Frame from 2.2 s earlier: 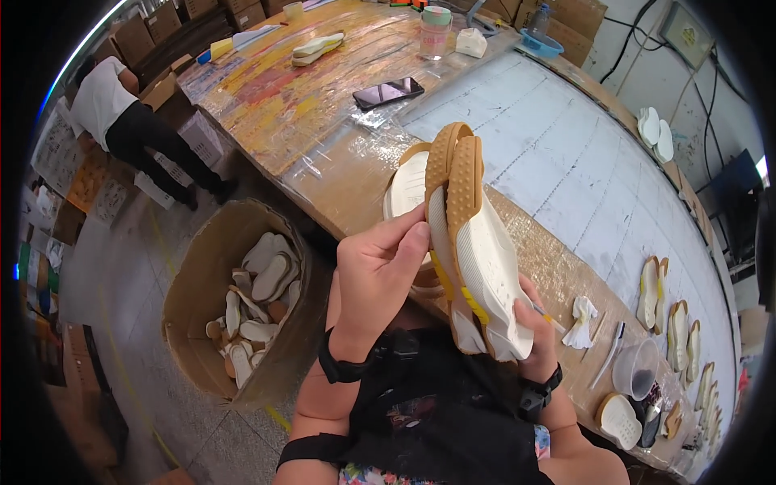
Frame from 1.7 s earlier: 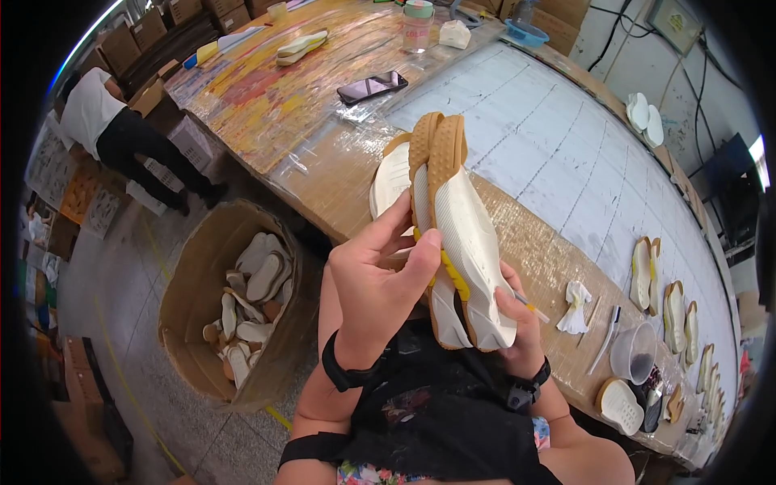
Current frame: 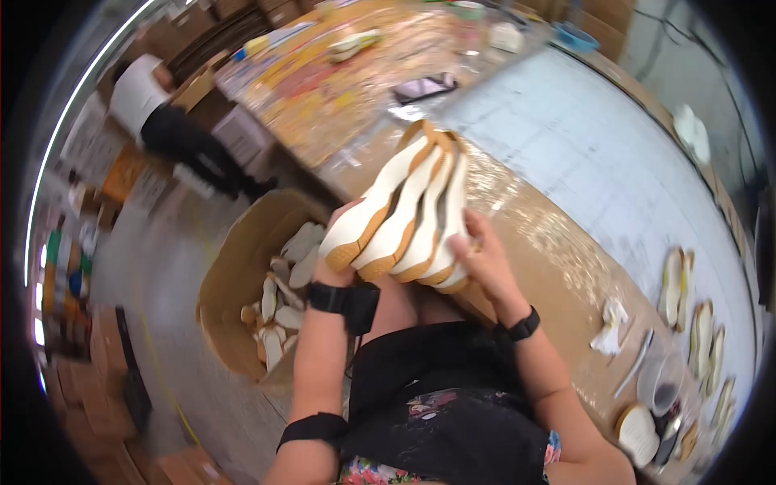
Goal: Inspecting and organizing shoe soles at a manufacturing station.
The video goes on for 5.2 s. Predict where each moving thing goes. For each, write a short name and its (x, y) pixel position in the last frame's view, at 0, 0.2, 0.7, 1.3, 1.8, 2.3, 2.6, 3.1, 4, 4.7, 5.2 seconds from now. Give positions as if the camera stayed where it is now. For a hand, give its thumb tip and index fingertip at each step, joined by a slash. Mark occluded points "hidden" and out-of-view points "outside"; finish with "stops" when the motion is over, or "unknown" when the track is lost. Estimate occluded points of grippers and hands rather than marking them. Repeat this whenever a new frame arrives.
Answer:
stack of white and tan shoe soles: (418, 216) (444, 219) (311, 251) (306, 263) hidden hidden hidden hidden hidden hidden hidden
pair of white and tan shoe soles: (376, 204) (387, 210) (251, 299) hidden hidden hidden hidden hidden hidden hidden hidden
pair of white and tan shoe soles: (675, 289) (675, 289) (675, 289) (675, 289) (675, 289) (673, 260) (674, 254) (603, 163) (453, 207) (448, 224) (428, 231)
thin touch-up brush with yellow band: hidden hidden (342, 263) (464, 240) hidden hidden hidden hidden (525, 307) (530, 323) (500, 303)
left hand: (383, 216)/(390, 195) (357, 235)/(362, 211) (288, 311)/(296, 293) (297, 312)/(299, 310) (313, 280)/(317, 277) (331, 272)/(335, 267) (328, 274)/(333, 269) (391, 257)/(395, 240) (457, 309)/(438, 243) (391, 244)/(393, 224) (419, 242)/(427, 220)
right hand: (459, 234)/(471, 214) (464, 222)/(465, 209) (311, 265)/(309, 223) (444, 219)/(439, 214) (686, 299)/(683, 317) (684, 289)/(682, 296) (665, 272)/(669, 283) (605, 232)/(594, 209) (495, 280)/(477, 257) (500, 295)/(490, 269) (445, 319)/(502, 221)

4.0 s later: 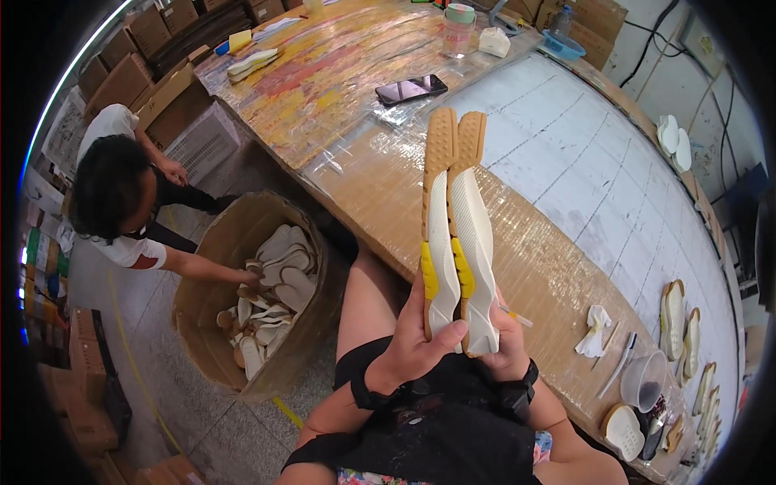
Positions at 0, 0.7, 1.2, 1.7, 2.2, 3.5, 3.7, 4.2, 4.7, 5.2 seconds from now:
pair of white and tan shoe soles: (457, 230) (453, 248) (422, 248) (402, 262) (236, 290) hidden hidden hidden hidden hidden
thin touch-up brush with yellow band: (519, 319) (523, 333) (506, 323) (490, 348) (507, 320) (540, 223) (539, 223) (539, 219) (542, 215) (537, 221)
left hand: (460, 328)/(436, 262) (401, 272)/(402, 252) (421, 264)/(423, 238) (391, 307)/(401, 271) (235, 319)/(246, 292) (395, 291)/(395, 286) stops
right hand: (491, 295)/(469, 271) (495, 309)/(481, 282) (453, 341)/(507, 245) (447, 374)/(469, 295) (481, 309)/(473, 283) (532, 209)/(531, 201) (532, 210)/(532, 202) (532, 208)/(531, 200) (534, 205)/(535, 197) (530, 211)/(530, 206)

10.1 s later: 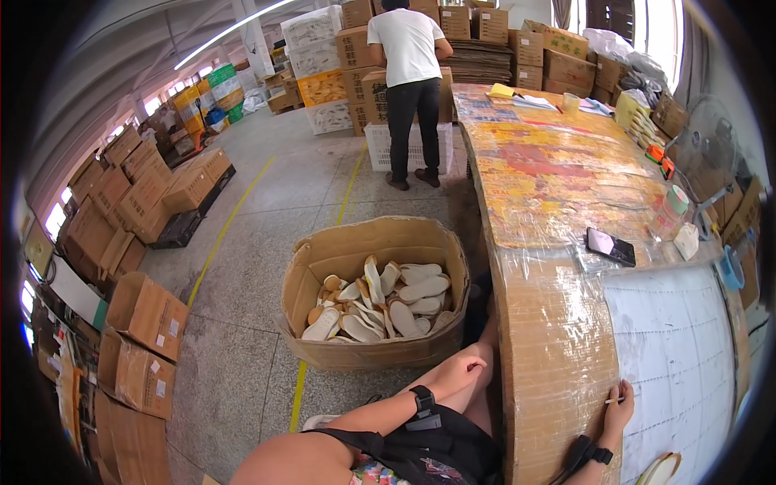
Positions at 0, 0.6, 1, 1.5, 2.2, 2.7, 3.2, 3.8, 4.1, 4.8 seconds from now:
pair of white and tan shoe soles: (660, 470) (660, 470) (660, 470) (660, 470) (652, 465) (664, 440) (601, 375) (574, 384) (529, 380) (522, 386)
thin touch-up brush with yellow band: (614, 400) (612, 401) (611, 397) (608, 398) hidden hidden (571, 449) (550, 467) (521, 459) (526, 477)
left hand: (482, 367)/(486, 364) (482, 368)/(485, 365) (478, 366)/(483, 364) (474, 364)/(478, 362) (473, 360)/(477, 359) (478, 368)/(482, 367) (555, 421)/(567, 369) (513, 459)/(535, 392) (513, 368)/(528, 362) (482, 363)/(516, 362)
right hand: (616, 389)/(624, 382) (614, 390)/(624, 380) (615, 389)/(620, 384) (616, 388)/(622, 386) outside (650, 450)/(656, 454) (574, 424)/(583, 402) (544, 440)/(546, 415) (503, 442)/(572, 414) (508, 453)/(545, 430)

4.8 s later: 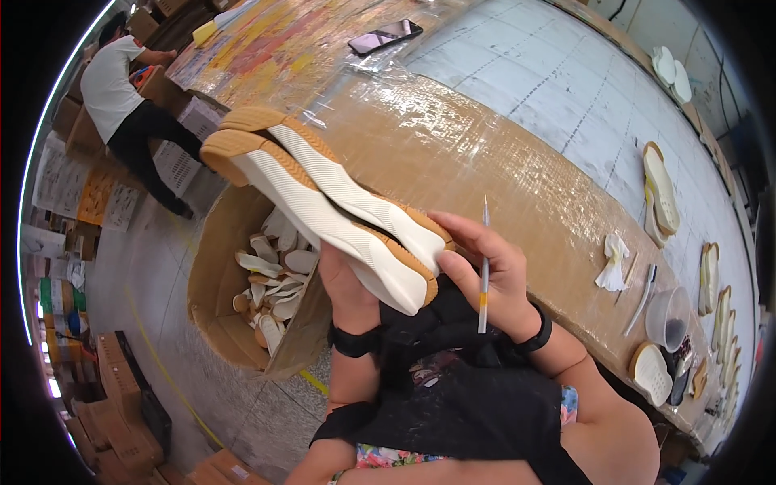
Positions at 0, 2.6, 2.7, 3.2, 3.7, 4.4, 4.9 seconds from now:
pair of white and tan shoe soles: (330, 209) (455, 166) stops
pair of white and tan shoe soles: (660, 192) (591, 113) (548, 129) (503, 160) (487, 184) (409, 205) (391, 181)
thin touch-up brush with yellow band: (485, 269) hidden hidden (585, 260) (581, 271) (557, 302) (530, 276)
left hand: (319, 228)/(349, 193) (454, 221)/(419, 170) (512, 225)/(466, 157) (529, 280)/(480, 194) (469, 248)/(440, 188) (431, 232)/(441, 190) (376, 196)/(411, 178)
right hand: (437, 268)/(444, 213) (616, 168)/(602, 153) (592, 205)/(561, 181) (553, 237)/(518, 218) (550, 251)/(522, 230) (486, 343)/(549, 221) (495, 267)/(491, 227)

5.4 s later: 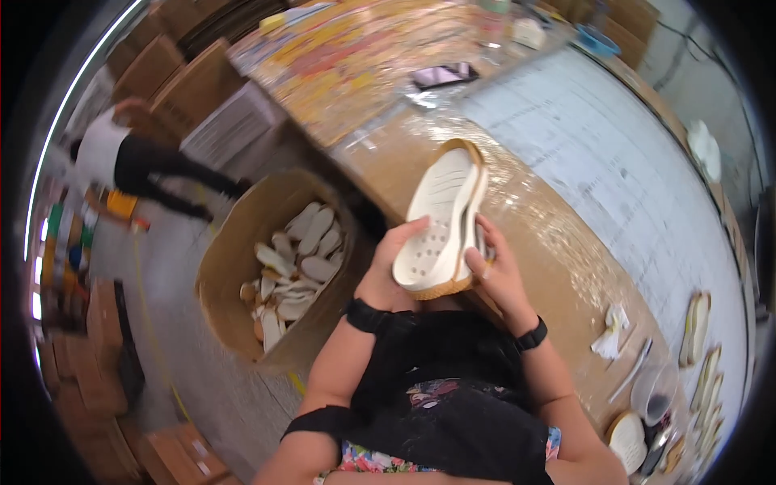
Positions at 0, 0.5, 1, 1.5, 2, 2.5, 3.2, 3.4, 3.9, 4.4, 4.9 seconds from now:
pair of white and tan shoe soles: (470, 230) (361, 236) (303, 232) hidden hidden hidden hidden hidden hidden hidden hidden
pair of white and tan shoe soles: (436, 218) (328, 267) (301, 246) hidden hidden hidden hidden hidden hidden hidden hidden
thin touch-up brush with yellow band: (486, 267) (417, 312) (464, 292) (577, 222) (573, 235) (572, 245) (576, 249) (574, 245) (577, 249) (578, 252) (581, 260)
left hand: (426, 217)/(451, 217) (312, 272)/(327, 250) (329, 255)/(338, 252) (331, 421)/(396, 388) outside outside outside outside outside/(638, 471) (626, 470)/(615, 467) (570, 266)/(571, 260)
right hand: (464, 253)/(472, 221) (387, 328)/(376, 287) (438, 286)/(437, 263) (569, 206)/(566, 201) (566, 214)/(563, 210) (566, 226)/(565, 220) (571, 231)/(571, 225) (568, 228)/(568, 222) (574, 232)/(573, 227) (575, 235)/(575, 229) (580, 242)/(580, 237)

